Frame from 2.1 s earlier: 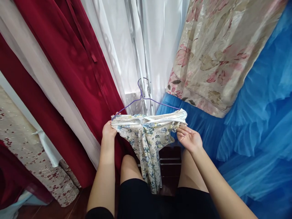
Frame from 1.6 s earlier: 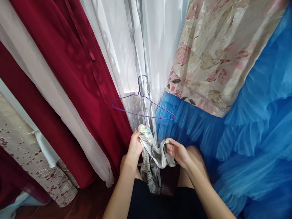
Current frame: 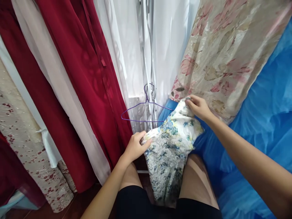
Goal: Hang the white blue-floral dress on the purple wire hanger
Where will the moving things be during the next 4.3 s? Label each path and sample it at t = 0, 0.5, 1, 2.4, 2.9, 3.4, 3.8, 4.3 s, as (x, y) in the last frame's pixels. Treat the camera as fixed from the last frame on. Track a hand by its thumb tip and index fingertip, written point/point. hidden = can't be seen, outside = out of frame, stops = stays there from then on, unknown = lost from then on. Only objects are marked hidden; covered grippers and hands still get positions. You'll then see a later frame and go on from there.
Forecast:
white blue-floral dress: (170, 146) (156, 148) (157, 145) (154, 143) (118, 190) (155, 142) (153, 150) (152, 146)
purple wire hanger: (147, 102) (147, 102) (147, 102) (127, 104) (115, 132) (169, 94) (155, 102) (155, 101)
left hand: (150, 140)/(144, 143) (128, 142)/(129, 140) (121, 134)/(124, 136) (124, 108)/(121, 115) (152, 118)/(152, 114) (123, 124)/(135, 123) (140, 149)/(132, 140) (146, 158)/(139, 152)
right hand: (184, 102)/(185, 104) (167, 110)/(168, 112) (169, 109)/(169, 112) (167, 105)/(166, 113) (155, 152)/(151, 120) (188, 125)/(193, 108) (179, 131)/(182, 110) (155, 154)/(158, 165)

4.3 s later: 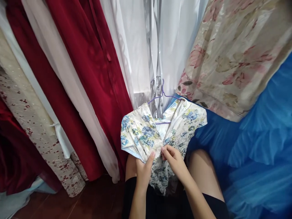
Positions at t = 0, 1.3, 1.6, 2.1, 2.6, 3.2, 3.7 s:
white blue-floral dress: (158, 140) (159, 128) (160, 131) (161, 124) (177, 136) (191, 176) (177, 133)
left hand: (153, 152)/(146, 146) (165, 159)/(168, 159) (162, 108)/(164, 108) (125, 105)/(127, 107) (158, 129)/(160, 133) (190, 170)/(193, 175) (153, 134)/(149, 138)
right hand: (162, 148)/(165, 158) (165, 101)/(163, 107) (165, 107)/(165, 114) (167, 134)/(171, 141) (175, 151)/(175, 151) (195, 182)/(193, 179) (191, 102)/(190, 103)

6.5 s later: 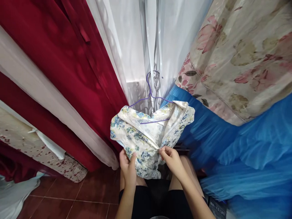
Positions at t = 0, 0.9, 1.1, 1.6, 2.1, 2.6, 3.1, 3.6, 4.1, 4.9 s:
white blue-floral dress: (148, 140) (161, 134) (160, 131) (156, 137) (155, 133) (156, 128) (161, 164) (194, 154) (159, 140) (157, 132)
left hand: (134, 153)/(126, 148) (159, 119)/(159, 119) (159, 102)/(159, 101) (158, 115)/(165, 113) (152, 113)/(157, 114) (118, 116)/(114, 123) (169, 138)/(173, 145) (173, 166)/(168, 167) (133, 132)/(134, 133) (125, 103)/(126, 107)
right hand: (159, 148)/(163, 157) (163, 156)/(168, 161) (164, 157)/(168, 161) (160, 115)/(156, 123) (156, 114)/(157, 121) (155, 133)/(159, 140) (167, 157)/(166, 151) (199, 127)/(202, 127) (171, 106)/(174, 109) (194, 114)/(189, 115)

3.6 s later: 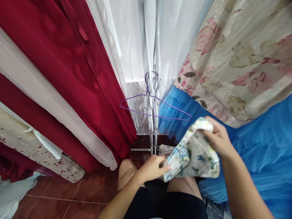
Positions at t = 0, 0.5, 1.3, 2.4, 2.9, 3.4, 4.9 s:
white blue-floral dress: (192, 155) (156, 141) (155, 133) (154, 157) (156, 140) (155, 137) (161, 136)
purple wire hanger: (148, 94) (148, 94) (148, 94) (176, 108) (158, 97) stops
left hand: (170, 167)/(166, 168) (130, 133)/(132, 134) (122, 103)/(124, 107) (176, 119)/(178, 118) unknown
right hand: (196, 129)/(200, 128) (169, 107)/(172, 110) (192, 115)/(187, 116) (223, 136)/(209, 133) (206, 117)/(198, 120) (154, 157)/(157, 163) (168, 117)/(165, 121)

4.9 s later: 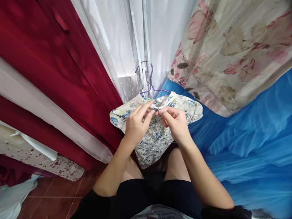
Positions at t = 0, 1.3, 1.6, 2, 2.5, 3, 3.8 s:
white blue-floral dress: (154, 131) (154, 125) (174, 140) (163, 160) (156, 155) (145, 130) (144, 134)
left hand: (152, 113)/(154, 104) (119, 117)/(119, 122) (151, 134)/(151, 136) (167, 142)/(169, 141) (142, 156)/(136, 153) (118, 109)/(119, 110) (126, 105)/(129, 101)
right hand: (160, 111)/(157, 115) (153, 131)/(153, 136) (189, 139)/(186, 141) (169, 142)/(157, 149) (172, 160)/(174, 161) (170, 111)/(164, 106) (168, 124)/(162, 123)

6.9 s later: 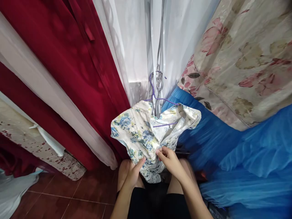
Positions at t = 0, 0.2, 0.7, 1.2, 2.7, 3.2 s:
white blue-floral dress: (150, 139) (153, 138) (157, 131) (155, 130) (166, 164) (183, 176)
left hand: (143, 157)/(140, 147) (138, 153)/(128, 148) (158, 155)/(159, 158) (153, 140)/(155, 136) (188, 165)/(191, 168) (167, 170)/(163, 171)
right hand: (156, 149)/(161, 157) (161, 151)/(166, 160) (159, 143)/(161, 149) (157, 115)/(156, 119) (182, 149)/(170, 163) (191, 174)/(191, 175)

